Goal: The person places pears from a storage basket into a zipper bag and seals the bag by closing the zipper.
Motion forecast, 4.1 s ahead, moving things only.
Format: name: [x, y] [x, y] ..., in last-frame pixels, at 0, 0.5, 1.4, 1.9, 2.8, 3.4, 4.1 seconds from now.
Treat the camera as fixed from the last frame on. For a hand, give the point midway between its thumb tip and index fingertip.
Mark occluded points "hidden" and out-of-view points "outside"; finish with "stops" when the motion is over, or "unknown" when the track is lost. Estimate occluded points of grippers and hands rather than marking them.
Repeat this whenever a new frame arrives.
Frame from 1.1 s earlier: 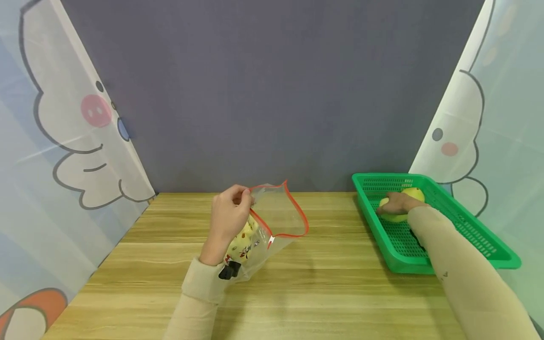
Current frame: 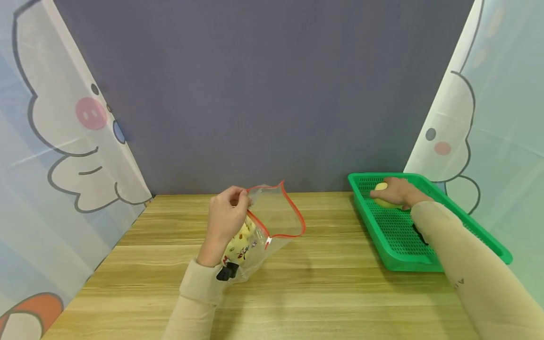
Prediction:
yellow pear: [386, 195] [382, 191] [372, 188] [360, 186] [342, 192] [328, 197] [317, 197]
right hand: [382, 189] [378, 189] [367, 185] [354, 184] [335, 193] [322, 200] [308, 198]

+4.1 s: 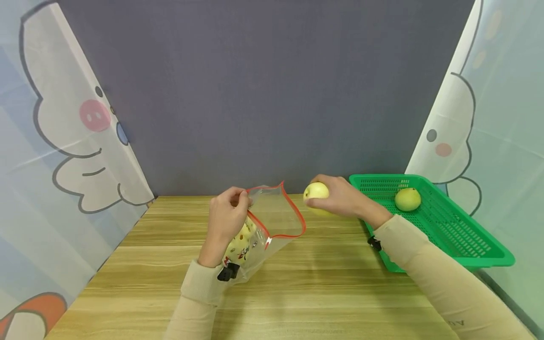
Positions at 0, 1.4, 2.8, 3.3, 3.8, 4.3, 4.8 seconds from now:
yellow pear: [317, 197] [295, 208] [255, 255] stops
right hand: [308, 199] [285, 208] [280, 218] [283, 219] [293, 226] [307, 212] unknown

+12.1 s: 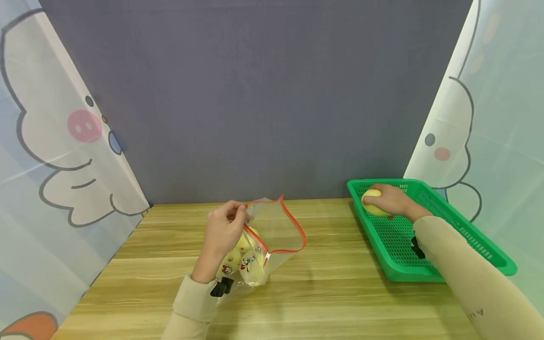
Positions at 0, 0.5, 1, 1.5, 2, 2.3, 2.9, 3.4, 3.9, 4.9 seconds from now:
yellow pear: [375, 202] [368, 196] [356, 195] [345, 193] [335, 194] [328, 196] [315, 207] [304, 220] [297, 226] [278, 259]
right hand: [369, 200] [360, 193] [349, 192] [338, 191] [326, 192] [319, 194] [304, 206] [294, 219] [286, 226] [279, 227]

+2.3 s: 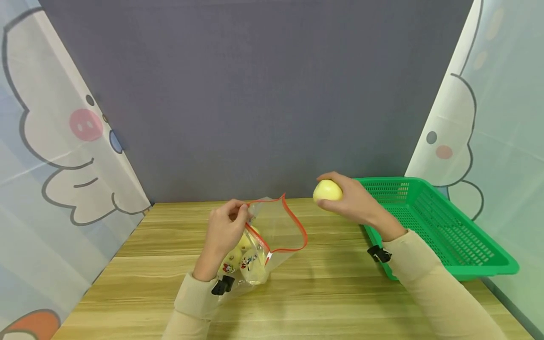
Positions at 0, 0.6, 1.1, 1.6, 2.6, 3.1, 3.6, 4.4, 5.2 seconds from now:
yellow pear: [328, 195] [315, 206] [304, 219] [297, 225] [278, 258] [278, 258] [278, 258] [278, 258] [272, 247]
left hand: [246, 211] [246, 211] [246, 212] [246, 211] [243, 210] [244, 211] [245, 211] [251, 231] [255, 243]
right hand: [319, 193] [304, 205] [293, 218] [285, 225] [278, 226] [286, 210] [280, 215] [279, 213] [286, 207]

